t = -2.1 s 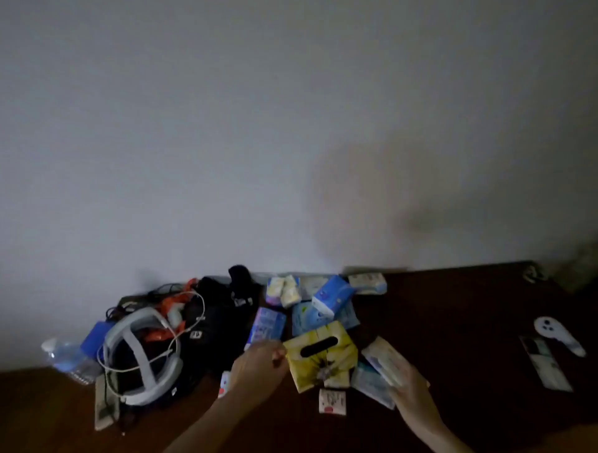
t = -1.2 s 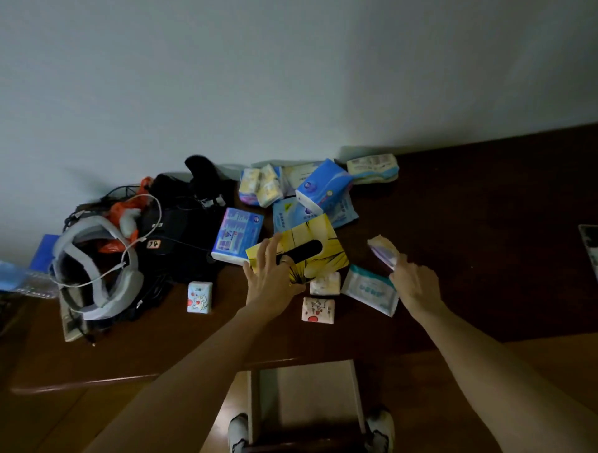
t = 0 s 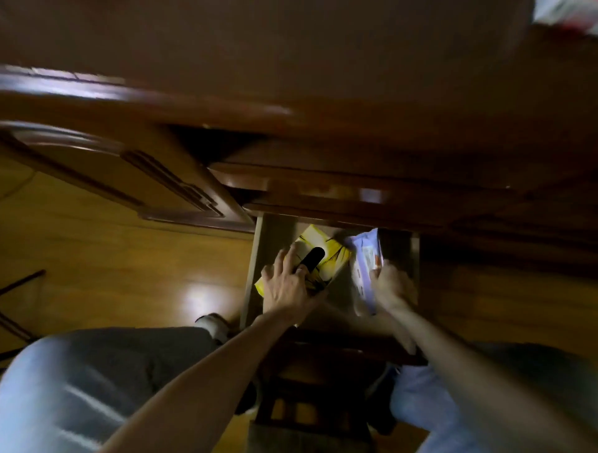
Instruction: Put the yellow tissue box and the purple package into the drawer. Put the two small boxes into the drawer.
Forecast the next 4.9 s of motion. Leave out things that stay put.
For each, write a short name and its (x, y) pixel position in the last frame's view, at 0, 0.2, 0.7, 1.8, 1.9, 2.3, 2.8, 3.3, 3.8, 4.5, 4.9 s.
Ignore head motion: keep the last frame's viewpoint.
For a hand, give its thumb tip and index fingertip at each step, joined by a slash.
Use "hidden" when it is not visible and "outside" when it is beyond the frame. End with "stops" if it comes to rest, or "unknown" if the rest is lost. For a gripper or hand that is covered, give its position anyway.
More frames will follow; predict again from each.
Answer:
yellow tissue box: (306, 266) (305, 270) (282, 290) (279, 289) stops
purple and peach wipes package: (366, 271) (362, 271) (359, 283) (365, 288) (378, 295) stops
small light blue cartoon tissue packet: outside outside outside outside outside outside outside (348, 103) (323, 257) (273, 296) (273, 286)
small white and red tissue packet: outside outside outside outside outside outside outside (524, 42) (442, 110) (419, 135) (344, 270)
small pale yellow tissue packet: outside outside outside outside outside outside outside outside (447, 33) (406, 50) (328, 231)
left hand: (328, 291)/(304, 269) (327, 287)/(303, 268) (305, 302)/(279, 305) (305, 304)/(296, 262) (302, 304)/(292, 266) (308, 257)/(312, 234) outside (374, 142)/(339, 28) (330, 246)/(312, 177) (285, 266)/(268, 231) (284, 255)/(269, 227)
right hand: (375, 268)/(380, 272) (370, 267)/(373, 272) (372, 281)/(372, 289) (354, 308)/(356, 292) (359, 311)/(369, 300) (387, 269)/(386, 261) (509, 0)/outside (499, 50)/outside (396, 131)/(458, 14) (414, 152)/(402, 82) (338, 259)/(337, 246)

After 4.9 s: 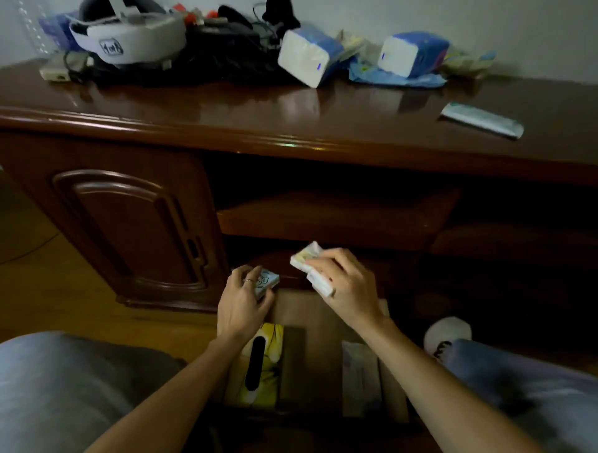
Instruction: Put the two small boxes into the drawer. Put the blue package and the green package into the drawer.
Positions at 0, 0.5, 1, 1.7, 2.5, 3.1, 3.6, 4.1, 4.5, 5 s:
small white and red tissue packet: (321, 281) (295, 310) (290, 305) (285, 308) (280, 315) (254, 312) stops
small pale yellow tissue packet: (306, 257) (286, 307) (280, 313) (278, 317) (271, 316) (271, 315) (270, 315) (276, 314) stops
green and white wipes package: (482, 120) (482, 120) (482, 120) (482, 120) (482, 120) (482, 120) (482, 120) (482, 120) (489, 114) (345, 99)
left hand: (270, 288)/(257, 267) (272, 312)/(262, 307) (250, 326)/(246, 305) (239, 328)/(231, 330) (240, 328)/(228, 330) (240, 329)/(229, 330) (240, 329)/(232, 333) (266, 254)/(267, 246) (341, 98)/(340, 85) (359, 104)/(361, 91)
right hand: (316, 272)/(315, 259) (293, 313)/(293, 304) (284, 312)/(282, 299) (278, 314)/(282, 304) (276, 310)/(277, 314) (258, 301)/(260, 305) (268, 314)/(271, 298) (320, 248)/(311, 243) (444, 114)/(478, 100) (399, 97)/(402, 78)

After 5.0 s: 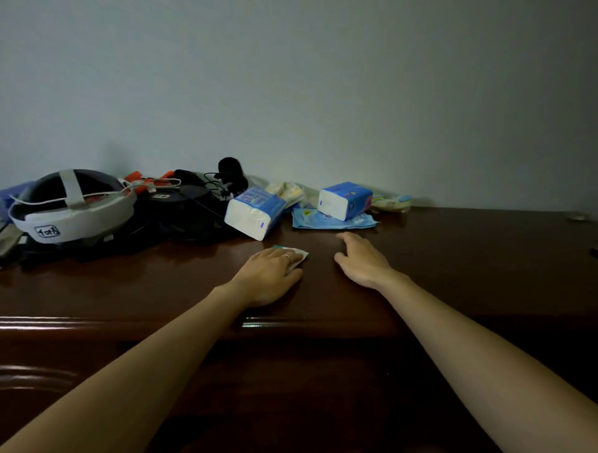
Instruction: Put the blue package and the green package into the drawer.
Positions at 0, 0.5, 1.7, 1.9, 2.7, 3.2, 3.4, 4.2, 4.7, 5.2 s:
green and white wipes package: (288, 257) (269, 253) outside outside outside outside outside outside outside outside
flat light blue wipes package: (333, 220) (332, 232) outside outside outside outside outside outside outside outside
left hand: (300, 267)/(301, 250) (281, 260)/(261, 244) outside outside outside outside outside outside outside outside
right hand: (336, 252)/(336, 233) (320, 247)/(326, 247) outside outside outside outside outside outside outside outside

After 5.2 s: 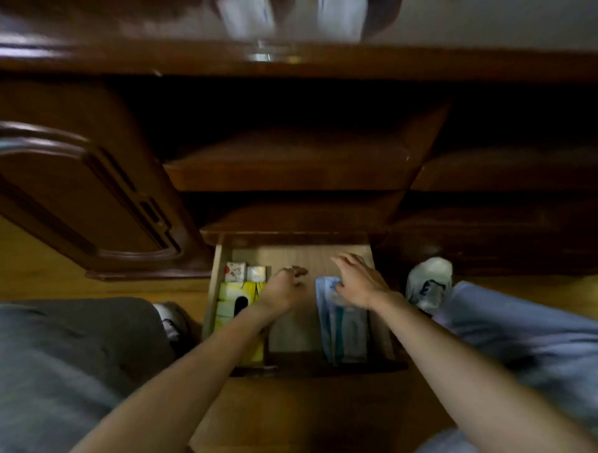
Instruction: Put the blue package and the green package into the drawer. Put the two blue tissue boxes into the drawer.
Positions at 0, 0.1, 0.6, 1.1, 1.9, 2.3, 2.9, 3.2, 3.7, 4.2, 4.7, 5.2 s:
blue soft tissue box: outside outside outside outside outside outside (254, 172) (246, 273) (223, 289) (251, 285) (300, 268) (285, 280)
blue soft tissue box: outside outside outside outside outside outside (348, 162) (320, 283) (284, 331) stops
left hand: (302, 283)/(306, 270) (286, 248)/(295, 233) outside outside outside outside (251, 185)/(193, 141) (238, 274)/(220, 264) (213, 287)/(193, 277) (242, 286)/(229, 271) (264, 297)/(262, 286) (257, 325)/(247, 303)
right hand: (336, 281)/(331, 255) (336, 242)/(327, 214) (350, 12)/(364, 8) outside outside outside (325, 213)/(325, 158) (304, 297)/(314, 267) (280, 315)/(287, 282) (281, 278)/(280, 282) (296, 266)/(321, 253) (285, 301)/(300, 282)

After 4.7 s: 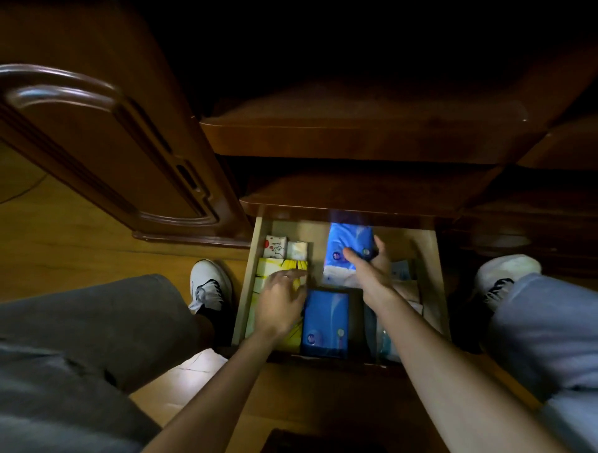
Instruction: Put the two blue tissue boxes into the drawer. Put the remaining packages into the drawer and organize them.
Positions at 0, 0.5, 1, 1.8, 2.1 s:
blue soft tissue box: (349, 253) (329, 263) (326, 285) hidden hidden
left hand: (306, 283)/(305, 271) (296, 310)/(287, 285) (297, 230)/(289, 190) outside outside
right hand: (343, 251)/(373, 237) (327, 287)/(345, 266) (373, 222)/(360, 210) outside outside

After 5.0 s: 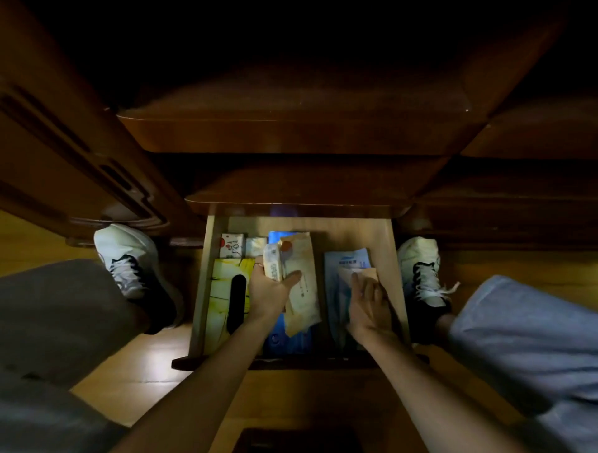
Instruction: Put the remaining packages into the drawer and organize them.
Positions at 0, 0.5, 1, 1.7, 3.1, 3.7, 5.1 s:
green and white wipes package: (355, 311) (408, 279) (393, 301) (360, 309) (367, 284) stops
flat cream wipes package: (299, 283) (353, 293) (362, 303) (360, 301) (360, 301) hidden hidden
small pale yellow tissue packet: (278, 259) (334, 262) (325, 267) (311, 274) (265, 248) (253, 245) hidden
small pale yellow tissue packet: (271, 262) (327, 266) (332, 276) (302, 283) (187, 271) (186, 264) (253, 246)
left hand: (299, 274)/(279, 263) (353, 283)/(336, 267) (351, 293)/(344, 280) (316, 296)/(307, 282) (208, 272)/(198, 268) (202, 265)/(191, 264) (227, 282)/(201, 271)
right hand: (348, 307)/(356, 272) (396, 274)/(418, 234) (382, 282)/(400, 246) (353, 318)/(348, 276) (274, 238)/(269, 232) (264, 241)/(263, 241) (252, 239)/(262, 235)

